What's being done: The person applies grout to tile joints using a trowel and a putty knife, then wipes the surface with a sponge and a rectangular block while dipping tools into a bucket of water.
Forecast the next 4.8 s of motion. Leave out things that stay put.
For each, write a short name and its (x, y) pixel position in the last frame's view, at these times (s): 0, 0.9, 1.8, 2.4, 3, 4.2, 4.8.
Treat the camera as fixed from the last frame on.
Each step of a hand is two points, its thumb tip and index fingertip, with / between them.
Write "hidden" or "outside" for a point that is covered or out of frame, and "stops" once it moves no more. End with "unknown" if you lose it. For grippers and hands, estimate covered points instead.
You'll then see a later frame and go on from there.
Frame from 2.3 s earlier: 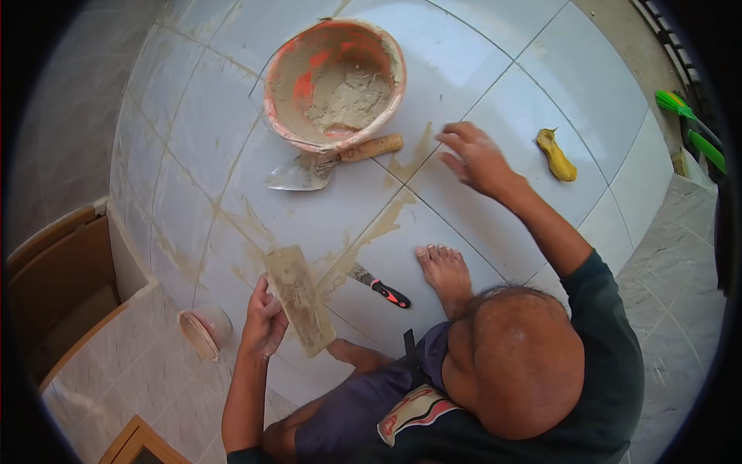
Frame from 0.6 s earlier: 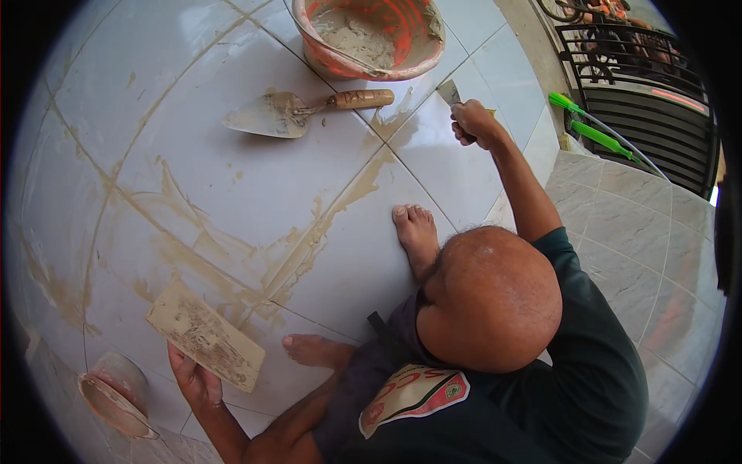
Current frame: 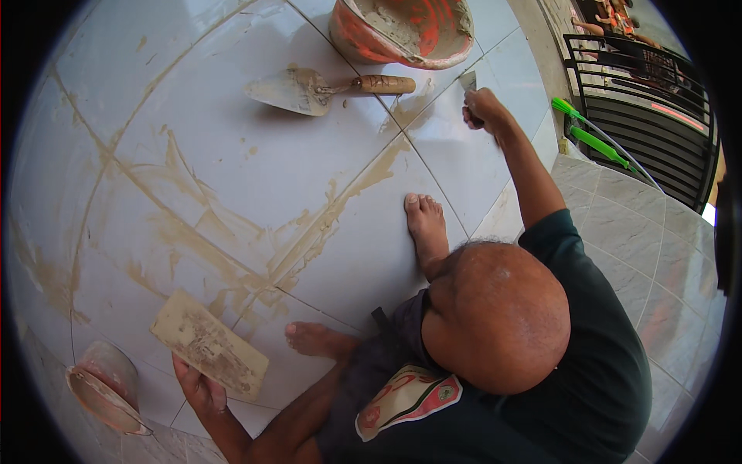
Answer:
rectangular grout float: (210, 345) (226, 356) (236, 440) (243, 387) (202, 372) (220, 429) (242, 450)
putty knife with black and red handle: (470, 93) (489, 122) (108, 451) (101, 410) (130, 402) (483, 166) (483, 166)
yellow sponge: (496, 127) (496, 127) hidden hidden hidden (454, 64) (405, 123)
left hand: (197, 357)/(183, 326) (214, 368)/(162, 311) (240, 459)/(213, 446) (238, 397)/(221, 386) (196, 387)/(177, 360) (220, 454)/(179, 416) outside/(198, 443)
right hand: (464, 95)/(468, 104) (480, 125)/(466, 131) (91, 358)/(77, 363) (89, 379)/(86, 373) (153, 330)/(144, 315) (446, 79)/(454, 60) (420, 132)/(412, 114)

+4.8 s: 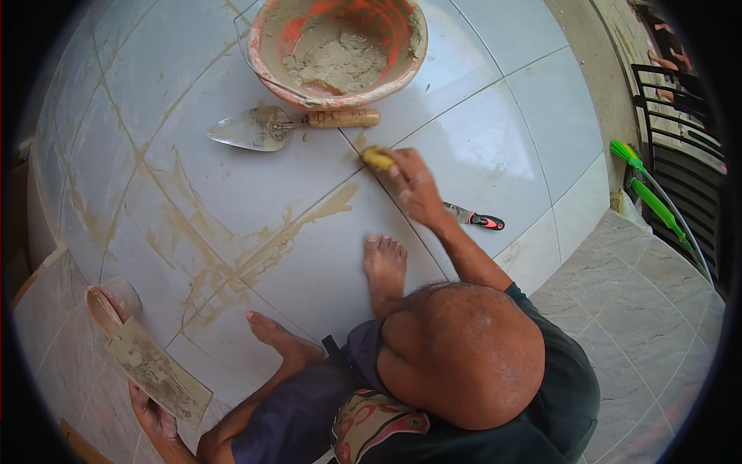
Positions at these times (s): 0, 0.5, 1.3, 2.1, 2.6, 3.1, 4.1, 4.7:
rectangular grout float: (159, 371) (160, 375) (159, 378) (160, 371) (195, 291) (199, 302) (190, 321) (253, 250)
putty knife with black and red handle: (473, 217) (473, 217) (473, 217) (473, 217) (473, 217) (462, 186) (355, 194) (344, 189)
yellow sponge: (378, 159) (422, 126) (374, 136) (301, 235) (326, 310) stops
left hand: (150, 385)/(138, 354) (149, 388)/(142, 359) (151, 390)/(140, 362) (147, 384)/(138, 355) (175, 294)/(172, 259) (200, 303)/(184, 292) (187, 318)/(170, 321) (255, 250)/(229, 242)
right hand: (393, 169)/(385, 149) (427, 140)/(425, 122) (387, 149)/(388, 135) (315, 248)/(311, 235) (375, 219)/(376, 202) (471, 198)/(468, 198) (385, 202)/(384, 185) (377, 203)/(375, 184)

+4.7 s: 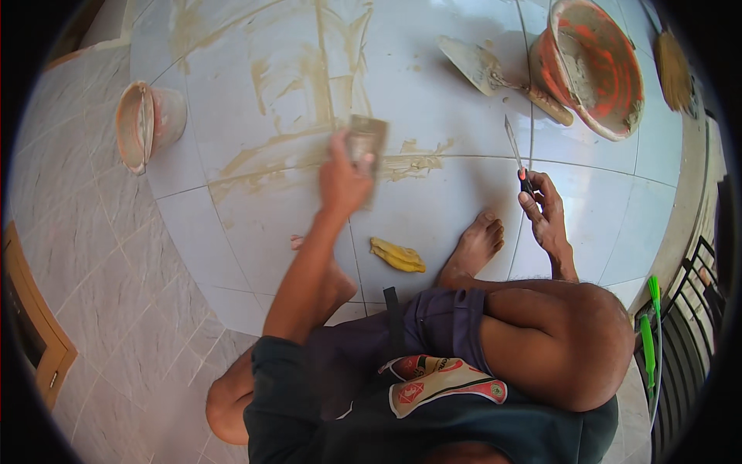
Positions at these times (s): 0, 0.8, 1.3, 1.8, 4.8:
rectangular grout float: (366, 153) (392, 126) (401, 151) (258, 252) (161, 232)
putty knife with black and red handle: (519, 166) (519, 160) (444, 127) (309, 80) (570, 160)
left hand: (369, 156)/(344, 130) (377, 128)/(364, 96) (389, 152)/(369, 115) (248, 249)/(241, 211) (138, 241)/(141, 209)
right hand: (520, 194)/(522, 177) (530, 184)/(532, 168) (474, 150)/(466, 124) (370, 77)/(337, 44) (582, 194)/(584, 183)

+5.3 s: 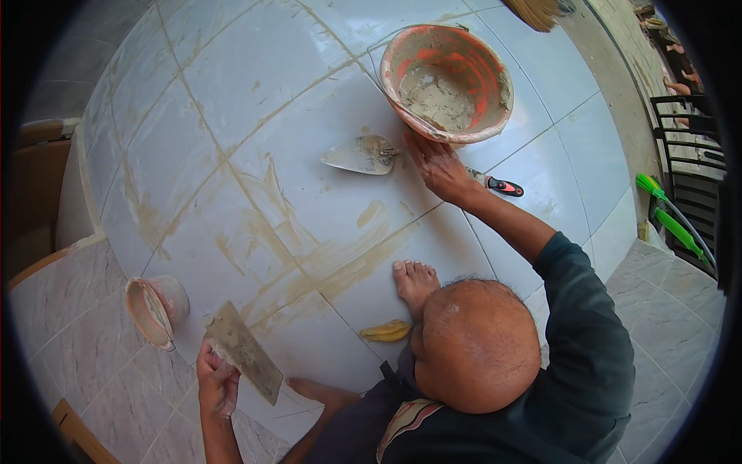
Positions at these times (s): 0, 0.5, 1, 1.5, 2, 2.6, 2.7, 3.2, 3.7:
rectangular grout float: (245, 351) (246, 340) (244, 355) (224, 394) (225, 368) (179, 352) (180, 353) (236, 427) (288, 447)
pointed trowel with wooden handle: (377, 154) (502, 62) (506, 101) (444, 108) (469, 93) (182, 256) (165, 251) (163, 244) (159, 243)
small pale orange water bucket: (156, 310) (156, 310) (156, 310) (156, 310) (156, 310) (156, 310) (156, 307) (207, 381) (256, 409)
left hand: (235, 359)/(221, 324) (239, 350)/(224, 312) (237, 365)/(222, 329) (217, 407)/(199, 377) (216, 382)/(210, 362) (172, 360)/(166, 343) (173, 361)/(167, 343) (236, 436)/(225, 420) (285, 455)/(276, 439)
right hand: (419, 157)/(415, 140) (544, 80)/(547, 75) (526, 74)/(525, 68) (468, 89)/(462, 82) (511, 97)/(525, 105) (187, 257)/(200, 244) (173, 260)/(184, 245) (182, 250)/(177, 242) (171, 250)/(174, 240)

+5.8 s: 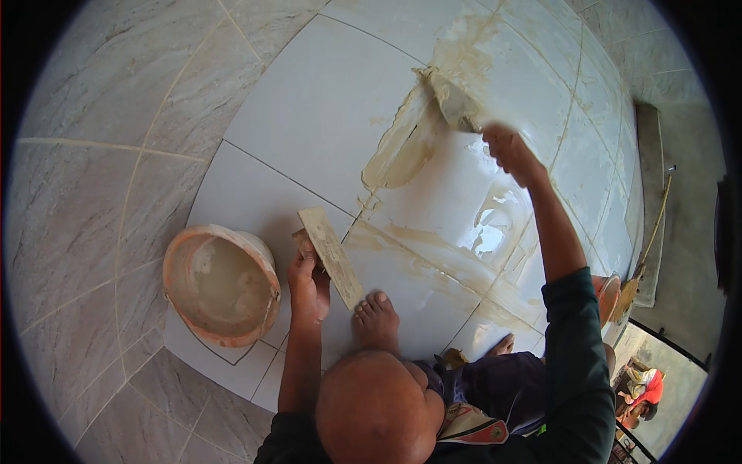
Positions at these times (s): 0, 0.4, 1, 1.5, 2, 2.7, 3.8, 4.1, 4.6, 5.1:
rectangular grout float: (329, 256) (340, 215) (448, 147) (430, 155) (430, 122) (404, 95) (333, 236) (360, 198) (397, 140) (407, 216)
pointed trowel with wooden handle: (466, 117) (428, 155) (530, 190) (508, 200) (501, 191) (504, 172) (393, 210) (485, 187) (525, 197) (507, 195)
left hand: (303, 243)/(319, 238) (324, 198)/(330, 197) (455, 156)/(442, 136) (432, 164)/(422, 137) (436, 124)/(424, 103) (414, 90)/(399, 70) (335, 227)/(321, 219) (369, 187)/(344, 175) (406, 131)/(385, 113) (405, 206)/(403, 198)
right hand: (481, 140)/(489, 145) (460, 154)/(467, 173) (556, 206)/(535, 221) (533, 217)/(513, 233) (527, 211)/(507, 229) (525, 186)/(510, 200) (426, 227)/(430, 225) (502, 214)/(504, 215) (539, 226)/(530, 232) (524, 225)/(522, 227)

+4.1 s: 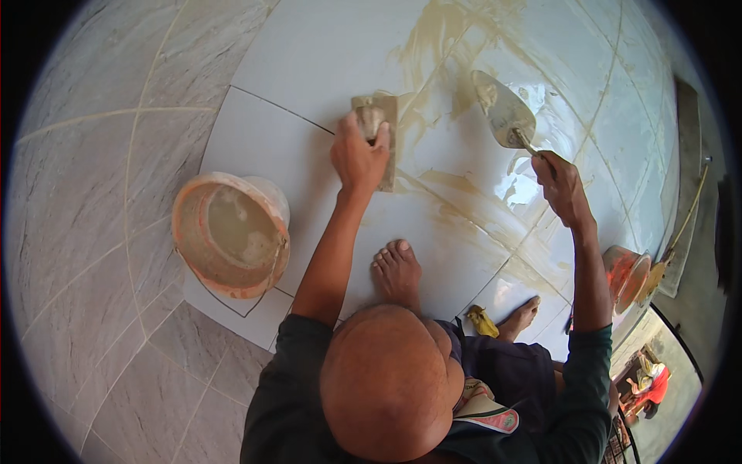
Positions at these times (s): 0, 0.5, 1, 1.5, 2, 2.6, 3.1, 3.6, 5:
rectangular grout float: (376, 137) (416, 74) (427, 157) (360, 163) (375, 121) (339, 86) (397, 87) outside (391, 8)
pointed trowel with wooden handle: (516, 130) (561, 147) (540, 142) (535, 121) (518, 28) (461, 27) outside outside outside
left hand: (385, 125)/(357, 113) (426, 65)/(400, 46) (426, 146)/(423, 137) (336, 158)/(339, 146) (349, 107)/(357, 95) (317, 71)/(325, 73) (376, 82)/(372, 87) outside (366, 8)/outside
right hand: (535, 163)/(537, 164) (575, 182)/(564, 186) (558, 178)/(555, 179) (542, 141)/(538, 155) (545, 42)/(558, 55) (499, 38)/(498, 37) outside outside outside

